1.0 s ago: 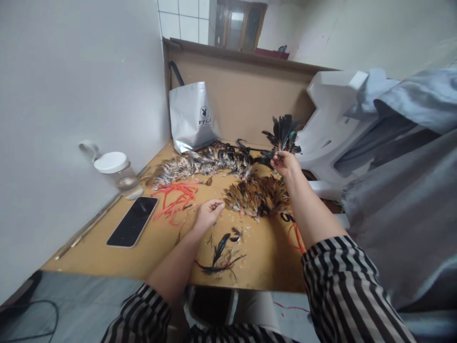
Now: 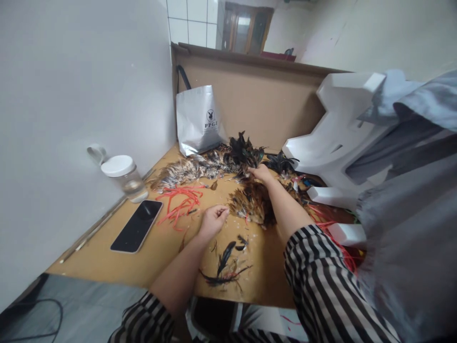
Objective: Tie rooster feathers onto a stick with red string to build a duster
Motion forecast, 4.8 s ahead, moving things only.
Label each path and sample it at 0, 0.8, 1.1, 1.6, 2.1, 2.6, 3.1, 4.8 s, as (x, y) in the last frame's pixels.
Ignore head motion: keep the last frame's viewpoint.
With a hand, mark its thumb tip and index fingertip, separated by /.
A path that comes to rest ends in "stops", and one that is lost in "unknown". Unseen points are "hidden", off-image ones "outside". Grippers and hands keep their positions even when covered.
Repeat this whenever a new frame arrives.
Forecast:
bunch of black rooster feathers: (243, 153) (239, 160) (238, 161) (237, 159) (214, 185) (214, 191) stops
thin wooden stick: (100, 222) (100, 222) (100, 222) (100, 222) (100, 222) (100, 222) (107, 214) (48, 217)
left hand: (228, 211)/(230, 212) (224, 208)/(223, 209) (224, 208)/(224, 208) (218, 207)/(219, 207) (172, 224)/(176, 221) (88, 237)/(89, 236) (91, 242)/(87, 239) outside
right hand: (247, 170)/(249, 170) (239, 177)/(243, 178) (237, 177)/(240, 177) (237, 182)/(241, 183) (215, 200)/(216, 202) (217, 205)/(218, 206) (218, 206)/(219, 207) (223, 206)/(221, 208)

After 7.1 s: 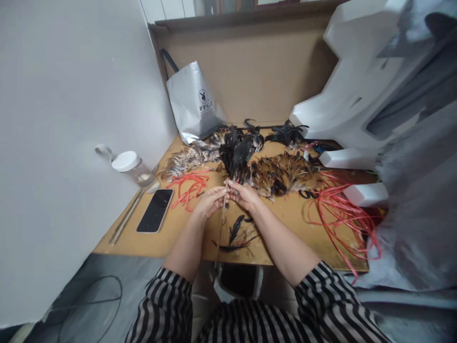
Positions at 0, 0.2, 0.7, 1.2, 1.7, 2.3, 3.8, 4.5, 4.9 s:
bunch of black rooster feathers: (238, 158) (240, 156) (228, 160) (225, 161) (227, 164) (231, 164) (231, 158) (233, 160) (236, 159)
thin wooden stick: (220, 233) (218, 236) (225, 251) (229, 253) (221, 251) (217, 251) (215, 244) (208, 247) (206, 247)
left hand: (226, 192)/(229, 190) (225, 190)/(228, 189) (226, 190)/(226, 189) (225, 188)/(223, 189) (224, 187)/(222, 184) (232, 190)/(231, 184) (227, 187)/(229, 189) (228, 188)/(228, 192) (226, 186)/(227, 187)

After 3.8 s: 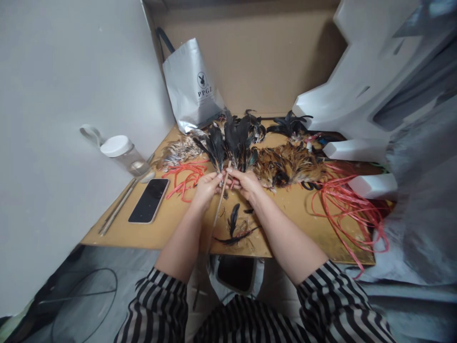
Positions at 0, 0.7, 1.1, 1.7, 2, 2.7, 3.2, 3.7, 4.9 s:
bunch of black rooster feathers: (231, 143) (233, 145) (236, 144) (235, 150) (237, 151) (240, 150) (217, 144) (225, 149) (231, 145)
thin wooden stick: (212, 234) (205, 237) stops
left hand: (226, 174)/(228, 178) (227, 175)/(227, 180) (225, 173)/(226, 175) (220, 169)/(222, 174) (226, 173)/(226, 180) (228, 173)/(228, 182) (217, 167)/(223, 172) (224, 170)/(226, 180) (222, 170)/(225, 179)
right hand: (226, 170)/(227, 174) (221, 172)/(225, 179) (232, 164)/(227, 168) (226, 173)/(228, 174) (224, 173)/(230, 173) (230, 173)/(237, 172) (240, 157)/(235, 165) (229, 166)/(227, 173) unknown

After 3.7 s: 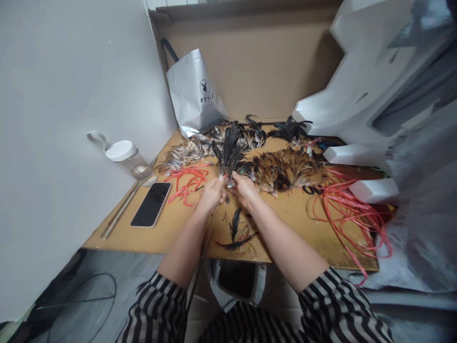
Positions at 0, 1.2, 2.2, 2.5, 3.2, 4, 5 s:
bunch of black rooster feathers: (227, 154) (233, 151) (237, 149) (242, 148) (238, 145) (232, 150) (229, 149)
thin wooden stick: (205, 242) (204, 243) (208, 239) (210, 236) (213, 233) (208, 240) (208, 246)

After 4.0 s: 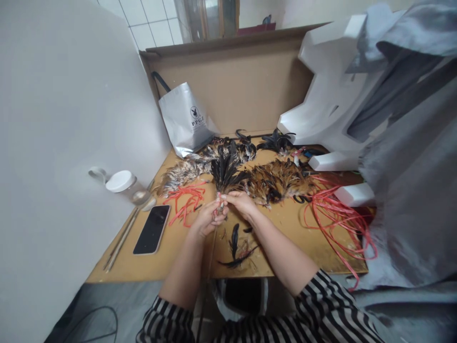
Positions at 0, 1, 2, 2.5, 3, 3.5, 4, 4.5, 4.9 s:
bunch of black rooster feathers: (225, 171) (221, 171) (243, 153) (196, 160) (246, 153) (180, 211) (172, 221) (162, 233) (274, 193)
thin wooden stick: (210, 262) (210, 267) (249, 301) (202, 299) (241, 323) outside outside outside (249, 324)
long red string: hidden hidden (309, 239) (294, 297) (295, 329) (309, 278) (303, 288) (304, 263) (274, 244)
left hand: (222, 201)/(225, 205) (220, 203)/(216, 205) (245, 213)/(236, 213) (199, 218)/(190, 216) (243, 216)/(234, 223) (179, 267)/(175, 279) unknown
right hand: (222, 196)/(225, 203) (307, 227)/(311, 214) (384, 239)/(371, 227) (364, 269)/(355, 255) outside outside outside (294, 269)/(281, 279) (240, 295)/(243, 312)

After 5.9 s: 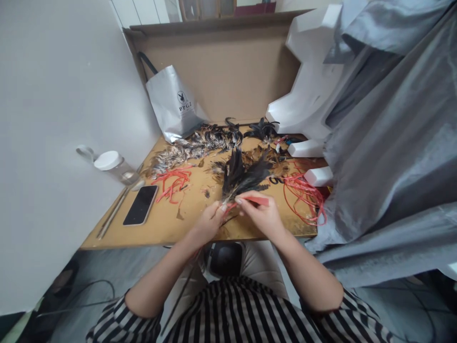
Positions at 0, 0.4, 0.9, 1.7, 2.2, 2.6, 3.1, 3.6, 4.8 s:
bunch of black rooster feathers: (241, 176) (266, 188) (253, 191) (230, 177) (231, 180) (263, 219) (223, 176) (225, 175) (249, 158)
thin wooden stick: (190, 273) (202, 271) (201, 271) (200, 271) (199, 271) (198, 271) (197, 272) (197, 264) (187, 228)
long red string: (239, 202) (231, 210) (222, 218) (217, 214) (219, 216) (230, 229) (215, 209) (213, 210) (193, 220)
left hand: (229, 206)/(228, 214) (233, 223)/(231, 229) (225, 220)/(225, 228) (218, 212)/(222, 217) (216, 211)/(218, 220) (232, 234)/(236, 238) (213, 208)/(216, 214) (216, 205)/(219, 211) (159, 276)/(168, 251)
right hand: (239, 200)/(236, 201) (230, 204)/(234, 209) (229, 207)/(229, 210) (233, 209)/(229, 210) (227, 230)/(224, 233) (226, 222)/(230, 224) (222, 210)/(216, 211) (220, 206)/(217, 209) (228, 179)/(224, 181)

